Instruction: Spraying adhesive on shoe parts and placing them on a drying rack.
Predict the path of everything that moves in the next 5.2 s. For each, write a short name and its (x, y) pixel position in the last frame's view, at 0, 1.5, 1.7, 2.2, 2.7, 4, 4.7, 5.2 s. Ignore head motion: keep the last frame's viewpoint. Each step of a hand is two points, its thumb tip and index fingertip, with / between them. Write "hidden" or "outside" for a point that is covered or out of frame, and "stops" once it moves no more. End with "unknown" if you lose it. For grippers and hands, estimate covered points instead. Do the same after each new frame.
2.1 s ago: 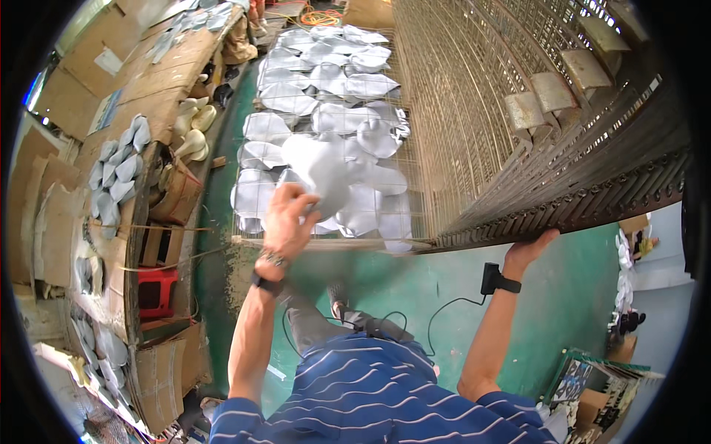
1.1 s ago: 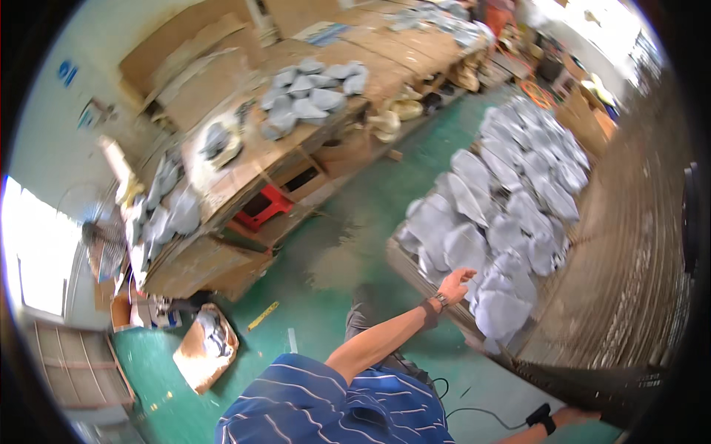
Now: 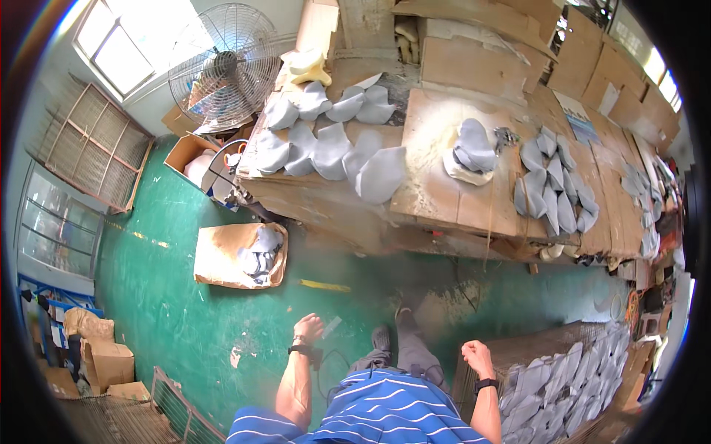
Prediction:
bunch of grey shoe uppers: (276, 152) (275, 151) (276, 152) (274, 147) (285, 138) (382, 68) (618, 159) (651, 258)
bunch of grey shoe uppers: (378, 172) (382, 171) (379, 166) (380, 164) (369, 126) (530, 248) (572, 364) (569, 398)
left hand: (312, 317)/(314, 311) (284, 171)/(284, 188) (286, 177)/(284, 184) (278, 172)/(282, 175) (269, 160)/(271, 164) (330, 25)/(343, 22) (634, 111)/(644, 126) (667, 222)/(666, 235)
right hand: (464, 347)/(465, 348) (386, 200)/(382, 205) (385, 191)/(382, 197) (381, 184)/(381, 184) (377, 147)/(389, 146) (533, 275)/(534, 263) (567, 381)/(568, 384) (564, 406)/(557, 412)

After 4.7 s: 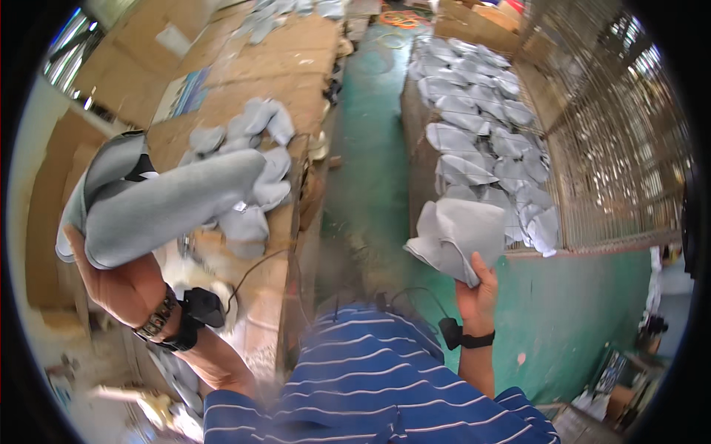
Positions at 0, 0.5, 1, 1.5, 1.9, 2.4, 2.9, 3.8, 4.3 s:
bunch of grey shoe uppers: (156, 205) (380, 34) (513, 31) (550, 38) (536, 92) (515, 97) (514, 85) (532, 63) (520, 87)
bunch of grey shoe uppers: (458, 236) (495, 230) (524, 204) (557, 164) (539, 184) stops
single grey shoe upper: hidden hidden hidden hidden (538, 110) (526, 106) (525, 107) (548, 126) (527, 142)
left hand: (68, 245)/(79, 199) (271, 27)/(297, 22) outside/(442, 4) (527, 23)/(531, 28) (507, 97)/(503, 102) (488, 107)/(484, 112) (491, 102)/(487, 104) (503, 61)/(503, 64) (497, 94)/(491, 99)
right hand: (479, 256)/(484, 238) (512, 242)/(516, 236) (539, 211)/(539, 212) (554, 150)/(566, 159) (533, 187)/(521, 193) (504, 132)/(503, 138) (524, 113)/(521, 116) (556, 130)/(554, 134) (509, 106)/(520, 103)

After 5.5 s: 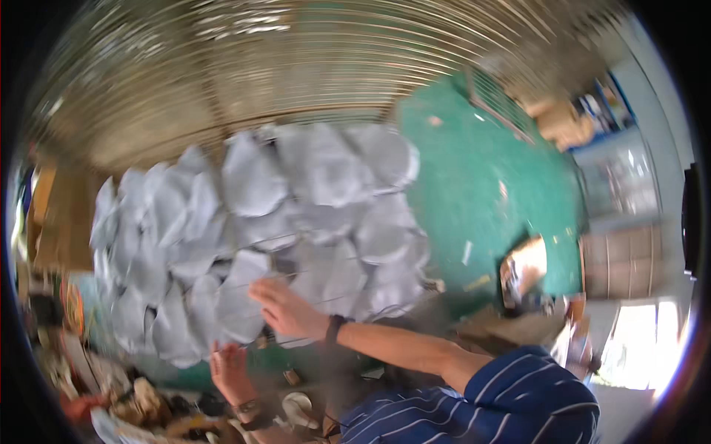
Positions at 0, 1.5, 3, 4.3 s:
bunch of grey shoe uppers: hidden (568, 383) (556, 379) (564, 275)
pair of grey shoe uppers: hidden (548, 400) (550, 404) (583, 324)
left hand: (217, 353)/(219, 340) (558, 307)/(553, 304) (563, 366)/(558, 363) (563, 281)/(558, 278)
right hand: (268, 305)/(256, 286) (525, 378)/(523, 376) (535, 398)/(532, 398) (570, 333)/(568, 327)

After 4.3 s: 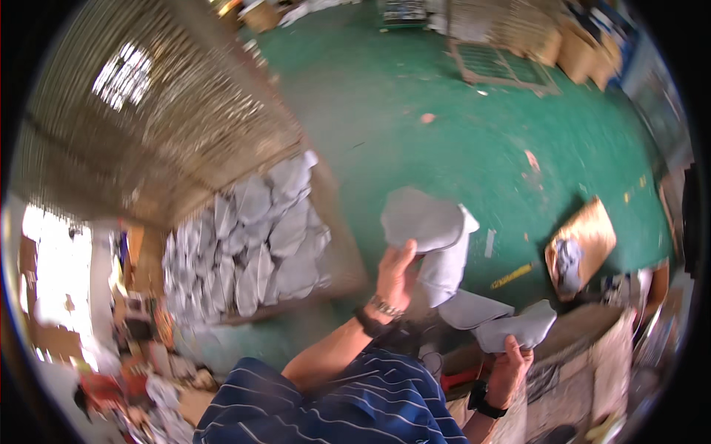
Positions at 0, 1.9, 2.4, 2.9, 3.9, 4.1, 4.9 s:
bunch of grey shoe uppers: (428, 233) (149, 245) (175, 254) (171, 250) (167, 245) stops
pair of grey shoe uppers: (500, 322) (141, 242) (167, 269) (168, 270) (179, 270) stops
left hand: (409, 243)/(414, 239) (146, 254)/(152, 253) (175, 264)/(179, 271) (172, 258)/(169, 269) (170, 256)/(164, 249) stops
right hand: (514, 339)/(519, 328) (148, 244)/(150, 241) (175, 274)/(178, 268) (175, 276)/(177, 274) (182, 278)/(186, 273) stops

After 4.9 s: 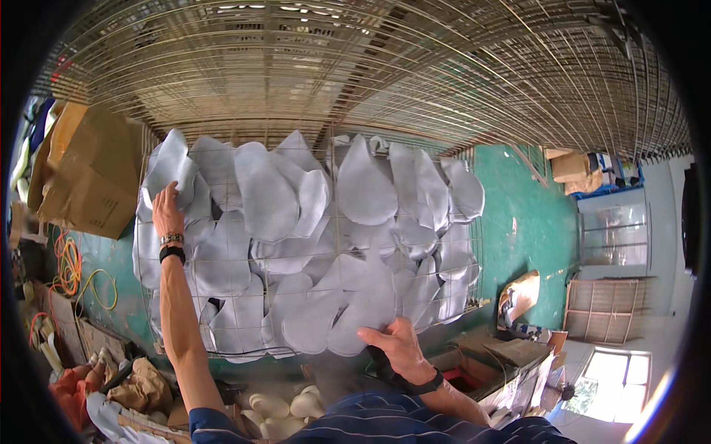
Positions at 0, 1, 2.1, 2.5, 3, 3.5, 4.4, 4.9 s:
pair of grey shoe uppers: (339, 309) (329, 311) (319, 314) (243, 296) (174, 275) stops
left hand: (170, 201)/(174, 182) (155, 192)/(145, 185) (129, 197)/(134, 189) (108, 341)/(103, 316) (193, 366)/(187, 353) (269, 342)/(259, 324) (510, 377)/(513, 372) (459, 422)/(456, 418)
right hand: (360, 333)/(359, 327) (352, 335)/(353, 333) (344, 334)/(344, 328) (249, 332)/(242, 301) (229, 344)/(238, 330) (370, 323)/(366, 318) (442, 419)/(438, 414) (389, 442)/(383, 437)

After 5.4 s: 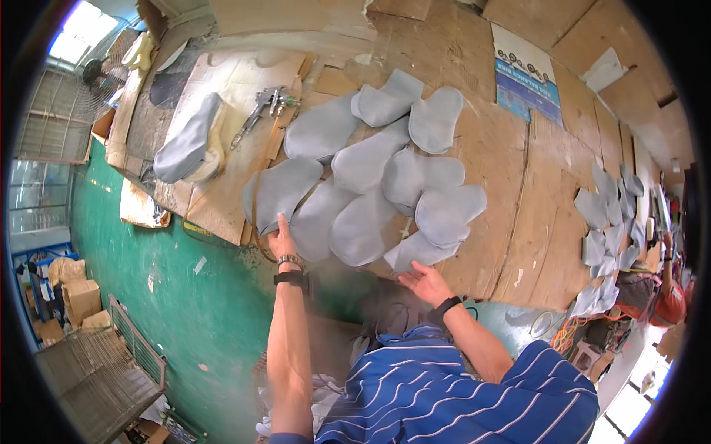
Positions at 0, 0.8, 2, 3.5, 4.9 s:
large bunch of grey shoe uppers: (339, 202) (296, 246) outside (397, 423) (399, 434)
single grey shoe upper: (420, 251) (381, 299) outside (355, 407) (363, 426)
left hand: (283, 215)/(281, 221) (280, 291)/(266, 278) outside (442, 410)/(453, 392) (459, 417)/(467, 403)
right hand: (414, 261)/(410, 261) (394, 310)/(381, 300) outside (338, 408)/(334, 404) (436, 422)/(437, 424)

